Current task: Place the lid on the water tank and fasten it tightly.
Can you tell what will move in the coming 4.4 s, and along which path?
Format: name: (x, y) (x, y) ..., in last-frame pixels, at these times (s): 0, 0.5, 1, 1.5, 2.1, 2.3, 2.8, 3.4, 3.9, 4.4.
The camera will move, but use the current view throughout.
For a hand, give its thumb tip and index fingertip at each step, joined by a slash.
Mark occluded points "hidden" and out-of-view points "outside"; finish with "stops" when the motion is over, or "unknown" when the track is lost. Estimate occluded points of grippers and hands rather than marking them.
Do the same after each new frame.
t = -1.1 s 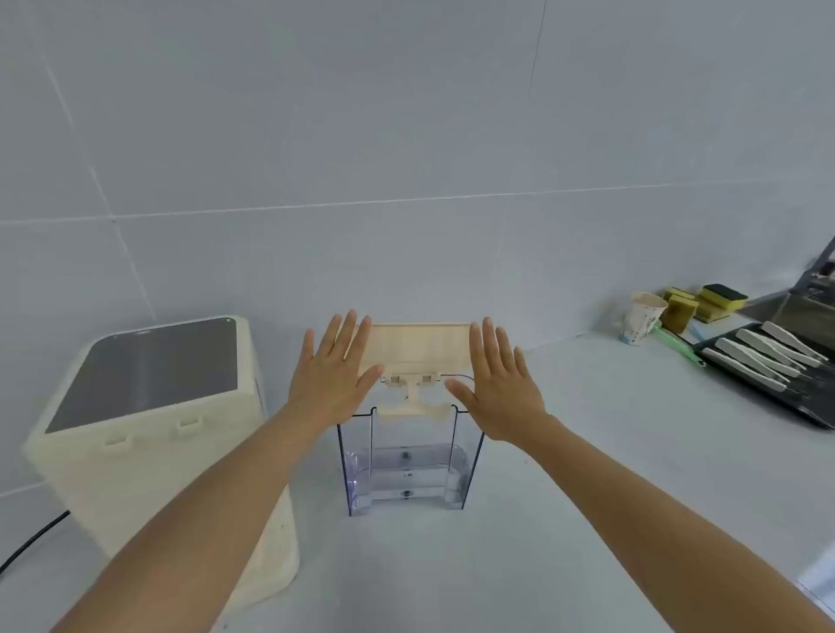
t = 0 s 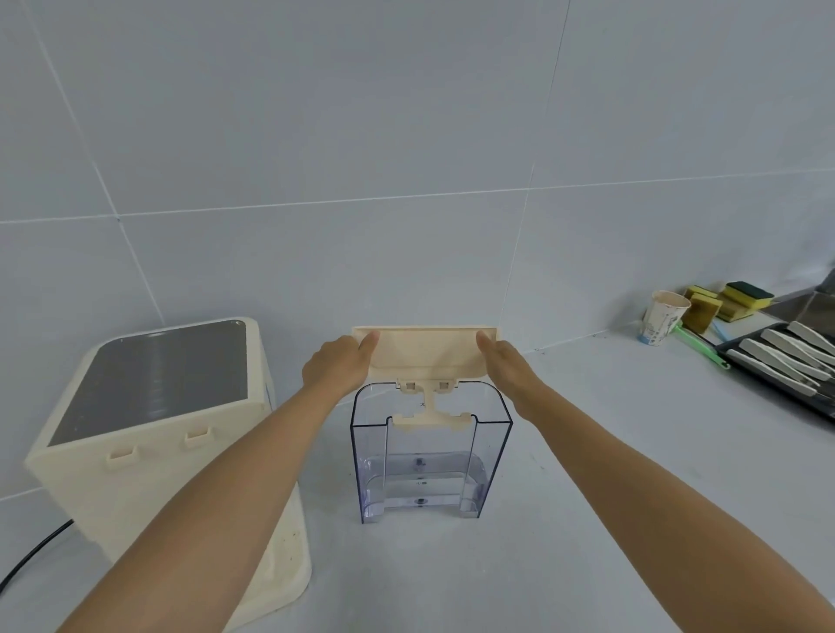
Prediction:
cream water tank lid: (425, 352) (429, 368) (429, 392) (430, 403) (428, 401) (425, 402) (431, 404) (407, 437) stops
clear plastic water tank: (425, 456) (425, 456) (425, 456) (425, 456) (425, 456) (425, 469) (427, 468) (411, 522) stops
left hand: (372, 330)/(355, 368) (360, 347)/(358, 380) (360, 394)/(359, 384) (350, 412)/(360, 403) (379, 415)/(327, 424) (389, 412)/(337, 426) (385, 392)/(354, 390) (383, 381)/(386, 373) (416, 428)/(408, 392) (449, 478)/(446, 461)
right hand: (478, 332)/(474, 352) (496, 355)/(484, 372) (501, 389)/(496, 411) (508, 410)/(503, 431) (472, 372)/(483, 366) (460, 381)/(463, 387) (467, 411)/(482, 421) (404, 469)/(432, 486) (389, 369)/(413, 352) (360, 388)/(369, 367)

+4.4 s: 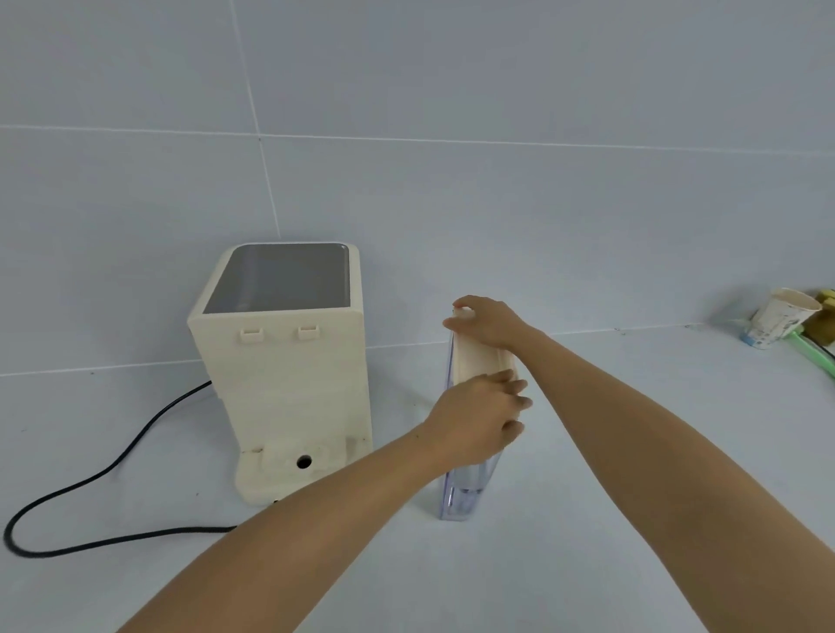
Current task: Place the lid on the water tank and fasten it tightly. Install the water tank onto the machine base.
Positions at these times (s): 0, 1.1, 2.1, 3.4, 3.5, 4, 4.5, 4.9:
cream water tank lid: (480, 367) (480, 362) (483, 364) (285, 229) (270, 235) (273, 261) (276, 286) (283, 313)
clear plastic water tank: (470, 450) (475, 435) (471, 433) (274, 349) (260, 351) (263, 362) (265, 378) (275, 400)
left hand: (520, 410)/(518, 398) (427, 379)/(431, 327) (445, 411)/(424, 353) (235, 321)/(208, 270) (219, 327)/(186, 262) (226, 343)/(206, 280) (226, 365)/(220, 305) (238, 388)/(228, 333)
right hand: (443, 320)/(452, 306) (535, 345)/(545, 373) (499, 441)/(528, 392) (336, 345)/(373, 279) (321, 350)/(355, 288) (323, 364)/(345, 322) (319, 383)/(337, 332) (326, 403)/(346, 349)

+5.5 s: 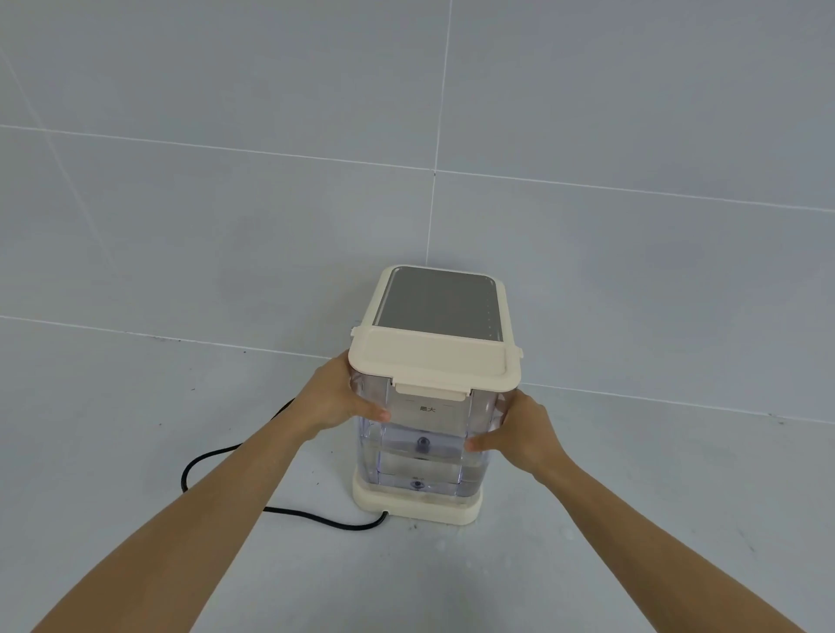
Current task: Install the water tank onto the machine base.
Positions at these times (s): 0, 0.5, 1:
left hand: (392, 419)/(385, 360) (391, 423)/(381, 363) (395, 396)/(396, 359)
right hand: (459, 446)/(484, 399) (460, 448)/(486, 403) (459, 427)/(491, 373)

